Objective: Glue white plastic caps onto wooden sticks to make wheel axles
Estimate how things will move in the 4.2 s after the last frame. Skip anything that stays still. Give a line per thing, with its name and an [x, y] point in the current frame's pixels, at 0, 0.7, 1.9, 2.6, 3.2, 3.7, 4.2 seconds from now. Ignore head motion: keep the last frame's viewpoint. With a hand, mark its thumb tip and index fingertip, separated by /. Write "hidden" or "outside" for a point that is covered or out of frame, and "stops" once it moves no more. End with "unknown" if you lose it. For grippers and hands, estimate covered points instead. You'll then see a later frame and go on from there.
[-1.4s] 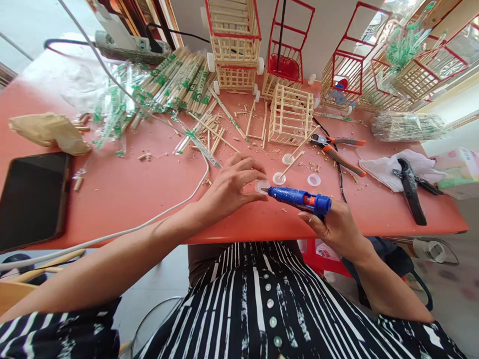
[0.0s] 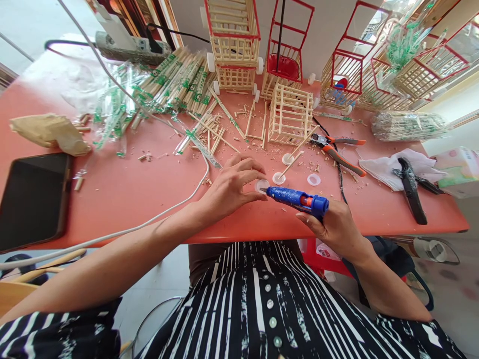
blue hot glue gun: [299, 200] [302, 198] [302, 197] [305, 197] [302, 221] [375, 146] [349, 151]
left hand: [268, 195]/[267, 184] [269, 196]/[267, 184] [269, 197]/[267, 185] [269, 198]/[268, 183] [268, 190]/[262, 178] [268, 189]/[263, 175] [271, 197]/[269, 180]
right hand: [296, 214]/[300, 212] [298, 212]/[302, 213] [297, 211]/[302, 212] [302, 212]/[308, 215] [311, 222]/[303, 207] [370, 164]/[381, 145] [359, 158]/[364, 141]

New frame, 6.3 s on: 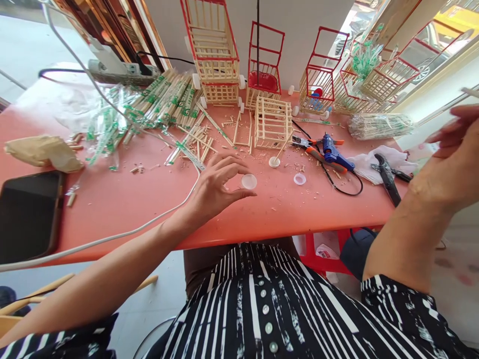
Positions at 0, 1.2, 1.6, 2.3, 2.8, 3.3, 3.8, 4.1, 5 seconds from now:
wooden stick with white cap attached: hidden [283, 163] [281, 165] [278, 166] [279, 162] [275, 160] [269, 161] [268, 164] [263, 170]
left hand: [258, 192]/[251, 178] [258, 194]/[254, 179] [258, 192]/[254, 181] [258, 192]/[254, 181] [260, 189]/[255, 179] [259, 189]/[255, 182] [259, 191]/[255, 182] [257, 190]/[254, 184] [256, 189]/[253, 187]

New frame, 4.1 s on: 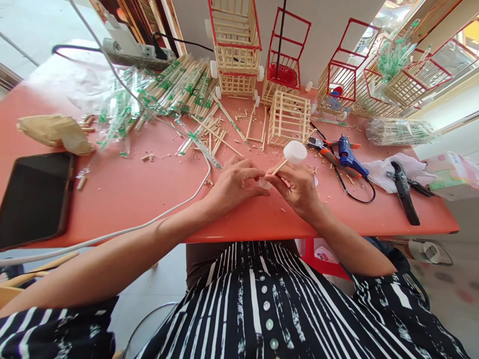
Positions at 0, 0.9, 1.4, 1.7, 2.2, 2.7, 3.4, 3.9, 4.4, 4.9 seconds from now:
wooden stick with white cap attached: [283, 165] [277, 170] [274, 170] [274, 170] [283, 166] [291, 165] [291, 164] [297, 162] [295, 163] [293, 165]
left hand: [268, 189]/[265, 183] [267, 189]/[263, 186] [264, 185]/[263, 184] [264, 186]/[261, 184] [264, 185]/[262, 179] [267, 183]/[263, 178] [272, 187]/[269, 176] [271, 191]/[271, 170] [268, 189]/[270, 178] [268, 191]/[270, 175]
right hand: [264, 178]/[265, 179] [262, 180]/[263, 185] [260, 181]/[263, 186] [259, 182]/[263, 187] [263, 179]/[262, 179] [268, 175]/[266, 177] [269, 175]/[266, 178] [272, 172]/[268, 177] [270, 174]/[266, 177] [270, 176]/[266, 179]

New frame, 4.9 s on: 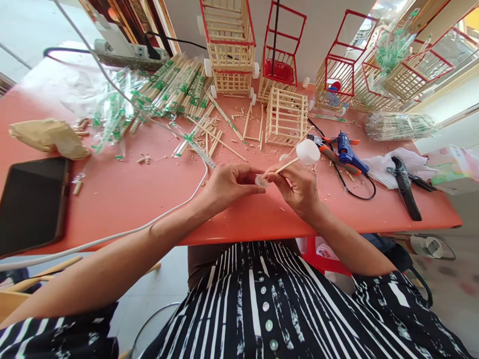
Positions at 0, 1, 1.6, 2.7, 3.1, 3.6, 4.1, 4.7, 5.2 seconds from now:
white plastic cap: [261, 181] [261, 181] [261, 181] [260, 182] [259, 182] [264, 175] [292, 156] [335, 150] [329, 162]
wooden stick with white cap attached: [290, 164] [284, 168] [284, 166] [283, 167] [281, 169] [302, 155] [323, 146] [371, 141] [369, 149]
left hand: [267, 190]/[268, 174] [267, 191]/[268, 176] [265, 188]/[268, 178] [264, 189]/[265, 178] [264, 190]/[264, 180] [264, 190]/[268, 162] [244, 155]/[250, 160] [218, 124]/[223, 136] [302, 181]/[311, 170]
right hand: [267, 175]/[264, 179] [265, 179]/[263, 182] [264, 176]/[265, 181] [264, 176]/[262, 179] [263, 178]/[263, 184] [275, 165]/[270, 173] [315, 144]/[300, 152] [366, 135]/[340, 145] [368, 142]/[327, 154]

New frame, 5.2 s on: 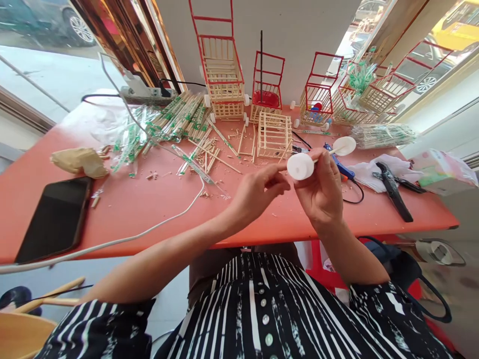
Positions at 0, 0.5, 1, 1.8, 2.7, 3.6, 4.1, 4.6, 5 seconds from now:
white plastic cap: [300, 167] [446, 99] [372, 122] [261, 171] [259, 179] [262, 176] [260, 178] [260, 180] [268, 171]
wooden stick with white cap attached: [328, 154] [360, 136] [399, 116] [293, 163] [281, 170] [283, 168] [281, 170] [278, 172] [308, 154]
left hand: [286, 186]/[293, 176] [255, 161]/[256, 170] [240, 153]/[237, 161] [262, 186]/[267, 163] [264, 185]/[265, 177] [264, 190]/[266, 167] [265, 186]/[268, 173] [265, 187]/[267, 174] [246, 171]/[242, 178]
right hand: [324, 148]/[300, 160] [440, 100]/[451, 117] [381, 106]/[375, 121] [270, 168]/[265, 172] [264, 176]/[262, 177] [266, 175]/[265, 177] [265, 177]/[263, 176] [264, 178]/[262, 178] [281, 163]/[275, 168]

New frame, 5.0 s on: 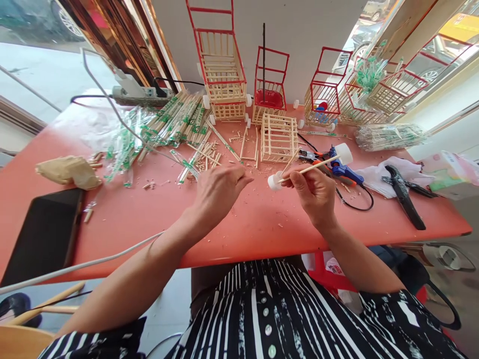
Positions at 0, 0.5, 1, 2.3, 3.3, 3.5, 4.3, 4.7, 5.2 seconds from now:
white plastic cap: [275, 182] [283, 176] [269, 186] [267, 190] stops
wooden stick with white cap attached: [320, 165] [322, 158] [298, 179] [285, 184] [291, 179] [289, 181] [288, 180] [286, 181] [285, 183]
left hand: [249, 179]/[245, 186] [259, 175]/[259, 156] [275, 191]/[274, 177] [273, 197]/[274, 184] [270, 204]/[276, 184] [273, 200]/[278, 189] [270, 206]/[277, 187] stops
right hand: [290, 173]/[283, 178] [303, 162]/[292, 170] [277, 184]/[273, 185] [271, 191]/[270, 191] [272, 188]/[270, 192] [271, 189]/[269, 192] stops

